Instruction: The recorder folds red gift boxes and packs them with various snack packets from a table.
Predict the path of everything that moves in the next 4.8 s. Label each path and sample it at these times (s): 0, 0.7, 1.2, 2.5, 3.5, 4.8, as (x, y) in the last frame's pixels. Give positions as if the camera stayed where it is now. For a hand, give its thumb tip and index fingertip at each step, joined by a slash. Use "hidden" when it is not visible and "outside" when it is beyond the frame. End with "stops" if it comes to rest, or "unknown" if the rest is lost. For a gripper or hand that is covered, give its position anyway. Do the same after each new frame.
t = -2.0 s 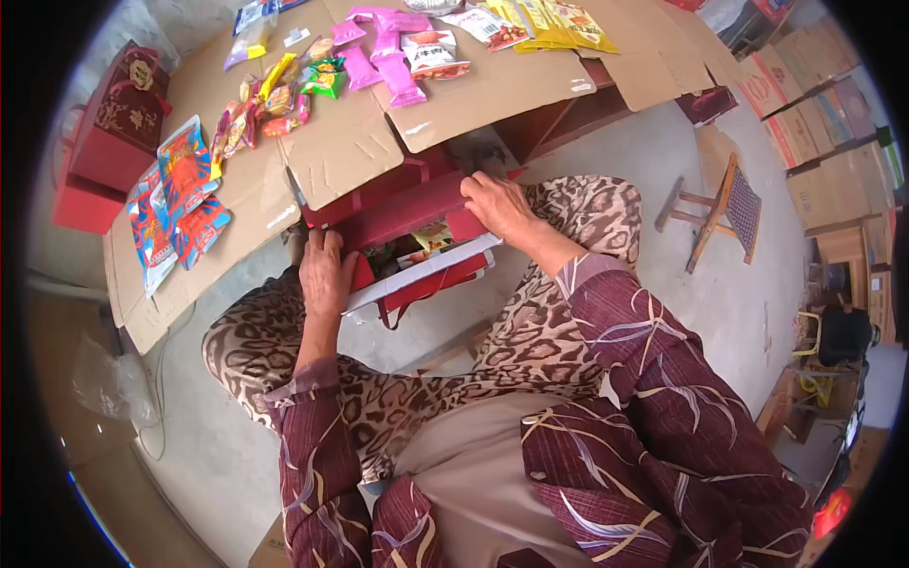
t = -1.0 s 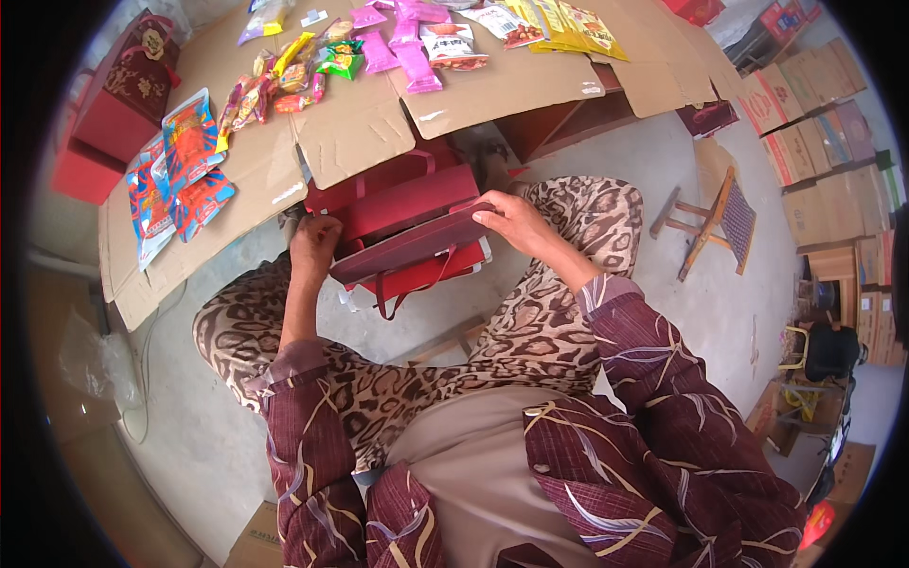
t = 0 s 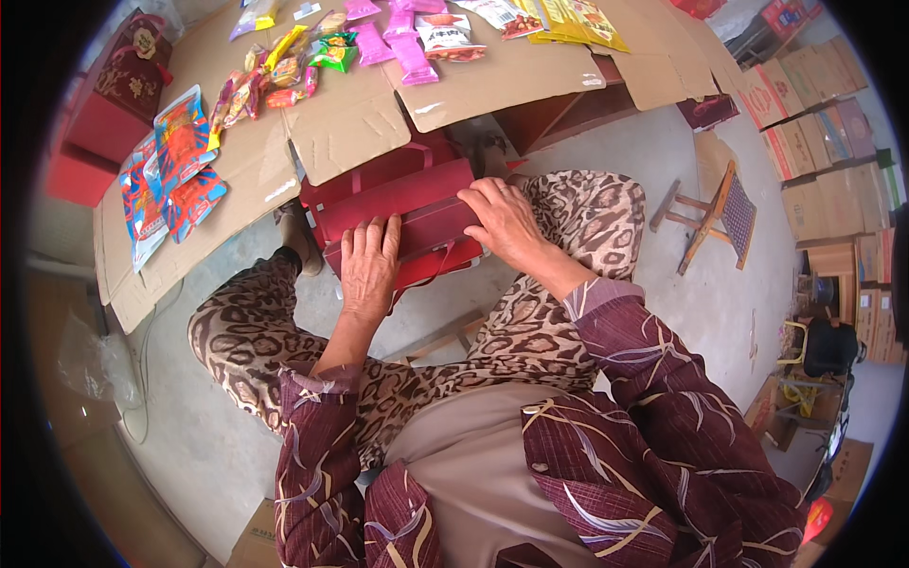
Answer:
left hand: (395, 261)/(395, 212) (399, 265)/(396, 208) (405, 263)/(398, 207) (414, 255)/(400, 205) (313, 231)/(314, 224) (323, 265)/(340, 260)
right hand: (473, 228)/(466, 195) (471, 211)/(465, 197) (471, 200)/(473, 196) (468, 198)/(479, 187) (488, 174)/(486, 172) (468, 170)/(479, 149)

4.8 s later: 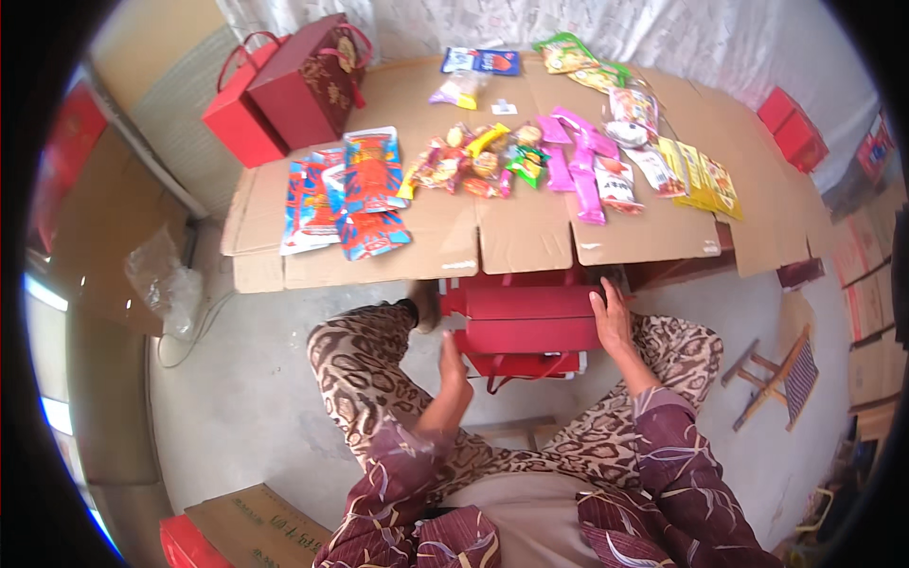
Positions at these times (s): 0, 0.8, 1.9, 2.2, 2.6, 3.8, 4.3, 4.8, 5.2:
dark red gift box with handles: (531, 319) (523, 330) (443, 417) (206, 381) (157, 256) (202, 200) (202, 200) (195, 204) (203, 200)
left hand: (437, 333)/(449, 333) (518, 360)/(530, 354) (426, 440)/(404, 377) (56, 319)/(63, 293) (111, 181)/(118, 179) (183, 177)/(170, 173) (177, 171)/(169, 169) (122, 235)/(132, 239) (141, 228)/(159, 235)
right hand: (584, 295)/(597, 278) (562, 304)/(560, 284) (558, 454)/(516, 388) (582, 356)/(566, 343) (570, 344)/(558, 341) (540, 350)/(532, 346) (538, 355)/(530, 349) (537, 357)/(530, 350) (527, 359)/(521, 353)

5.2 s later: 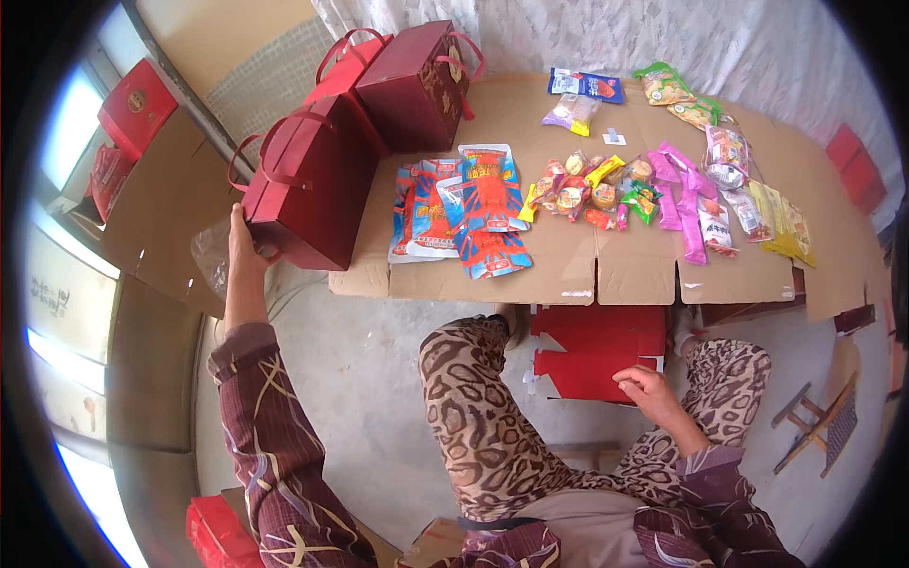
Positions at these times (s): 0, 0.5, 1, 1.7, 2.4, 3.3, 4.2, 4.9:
dark red gift box with handles: (311, 185) (328, 177) (329, 179) (360, 193) stops
bright red folding gift box with white interior: (596, 352) (596, 352) (596, 352) (596, 352) (610, 340) (607, 342) (614, 348) (645, 368)
left hand: (240, 203)/(257, 213) (253, 199)/(271, 201) (253, 201)/(271, 202) (516, 361)/(520, 349) (536, 377)/(542, 374) (533, 361)/(524, 355) (569, 370)/(565, 372) (641, 417)/(638, 391)
right hand: (625, 385)/(621, 379) (625, 387)/(621, 381) (626, 390)/(622, 384) (651, 380)/(651, 380) (631, 389)/(626, 390) (631, 394)/(628, 395) (624, 392)/(638, 374) (655, 390)/(659, 363)

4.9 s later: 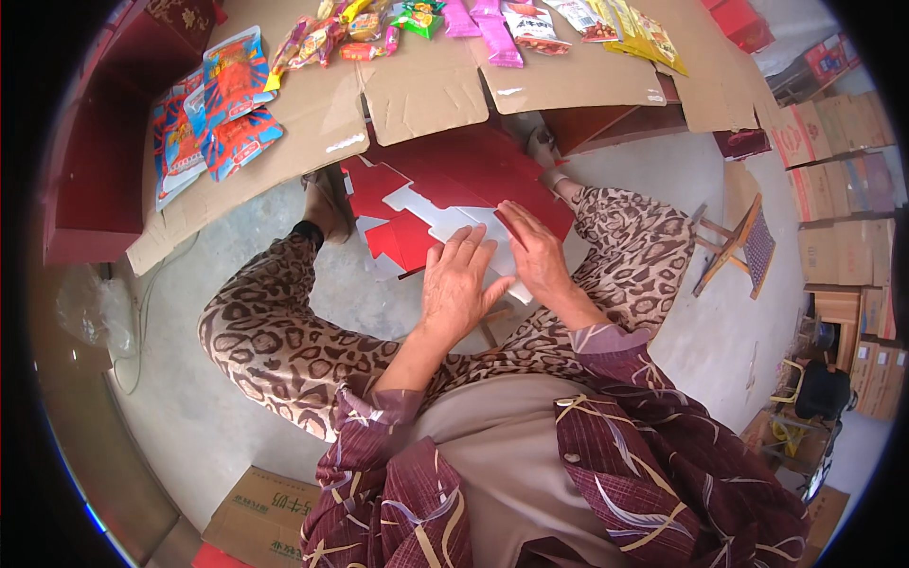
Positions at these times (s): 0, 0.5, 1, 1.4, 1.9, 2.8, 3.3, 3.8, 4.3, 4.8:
bright red folding gift box with white interior: (462, 216) (490, 250) (466, 221) (468, 222) (472, 226) (472, 222) (478, 217) (479, 219) (469, 217) (475, 225)
left hand: (505, 277)/(489, 246) (485, 333)/(492, 307) (418, 287)/(413, 275) (363, 249)/(339, 207) (379, 245)/(372, 218) (375, 234)/(370, 212) (387, 225)/(381, 196) (389, 235)/(391, 201) (371, 214)/(381, 204) (386, 229)/(394, 212)
right hand: (513, 239)/(506, 205) (565, 191)/(556, 183) (548, 182)/(545, 158) (543, 188)/(542, 152) (530, 211)/(534, 156) (521, 184)/(523, 157) (535, 183)/(530, 152) (541, 179)/(524, 171) (600, 198)/(569, 177) (533, 194)/(539, 172)

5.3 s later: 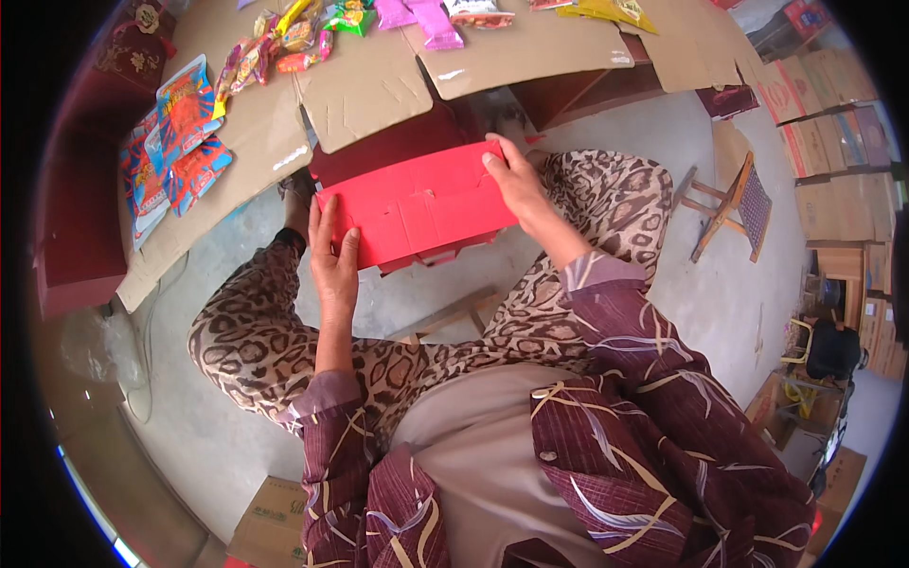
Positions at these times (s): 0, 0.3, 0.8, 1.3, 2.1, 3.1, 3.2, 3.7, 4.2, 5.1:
bright red folding gift box with white interior: (418, 204) (420, 198) (421, 201) (420, 202) (420, 200) (418, 200) (418, 199) (428, 245) (412, 237) (412, 208)
left hand: (353, 226)/(333, 192) (394, 237)/(387, 196) (426, 254)/(420, 202) (427, 252)/(421, 205) (439, 247)/(426, 202) (404, 243)/(346, 194) (398, 240)/(321, 202) (284, 235)/(323, 232) (300, 241)/(327, 239) (325, 243)/(332, 241)
right hand: (487, 154)/(488, 135) (487, 154)/(491, 136) (485, 155)/(485, 140) (486, 155)/(485, 141) (485, 155)/(486, 138) (485, 157)/(488, 139) (485, 157)/(488, 141) (512, 168)/(492, 184) (507, 180)/(492, 192) (510, 178)/(500, 184)

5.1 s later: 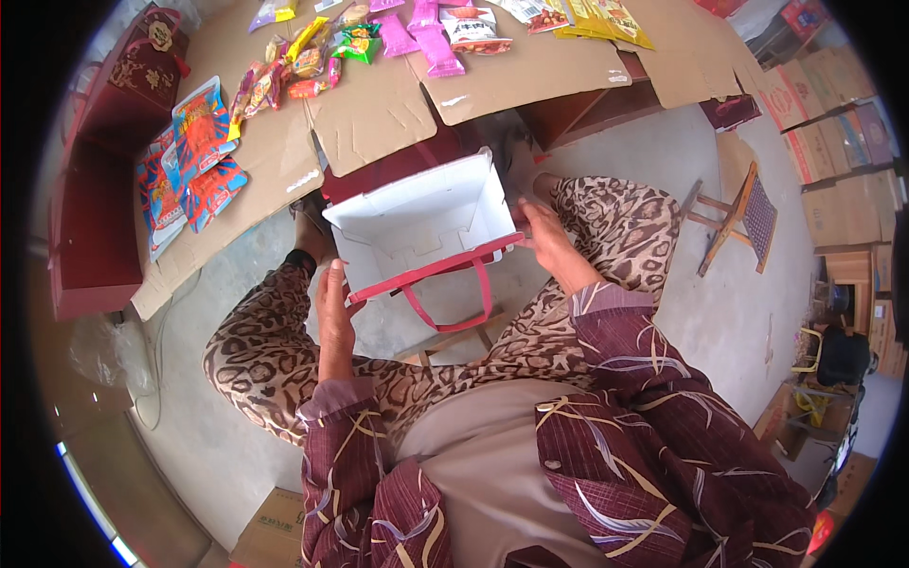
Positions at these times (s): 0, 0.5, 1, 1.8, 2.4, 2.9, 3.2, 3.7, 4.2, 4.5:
handful of small snacks with yellow wrapped bar: (307, 48) (307, 48) (307, 48) (307, 48) (307, 48) (307, 48) (307, 48) (309, 38) (257, 63) (269, 70)
left hand: (338, 265)/(344, 262) (351, 268)/(342, 254) (344, 272)/(321, 249) (380, 300)/(365, 270) (435, 266)/(438, 239) (452, 235)/(456, 217) (469, 243)/(467, 226) (475, 241)/(469, 222) (470, 239)/(465, 220) (466, 258)/(465, 240)
right hand: (519, 200)/(510, 205) (532, 202)/(523, 203) (541, 200)/(533, 193) (534, 211)/(528, 196) (538, 216)/(528, 199) (450, 163)/(431, 133) (272, 112)/(233, 81) (268, 103)/(239, 107) (235, 91)/(215, 91) (245, 91)/(231, 80)

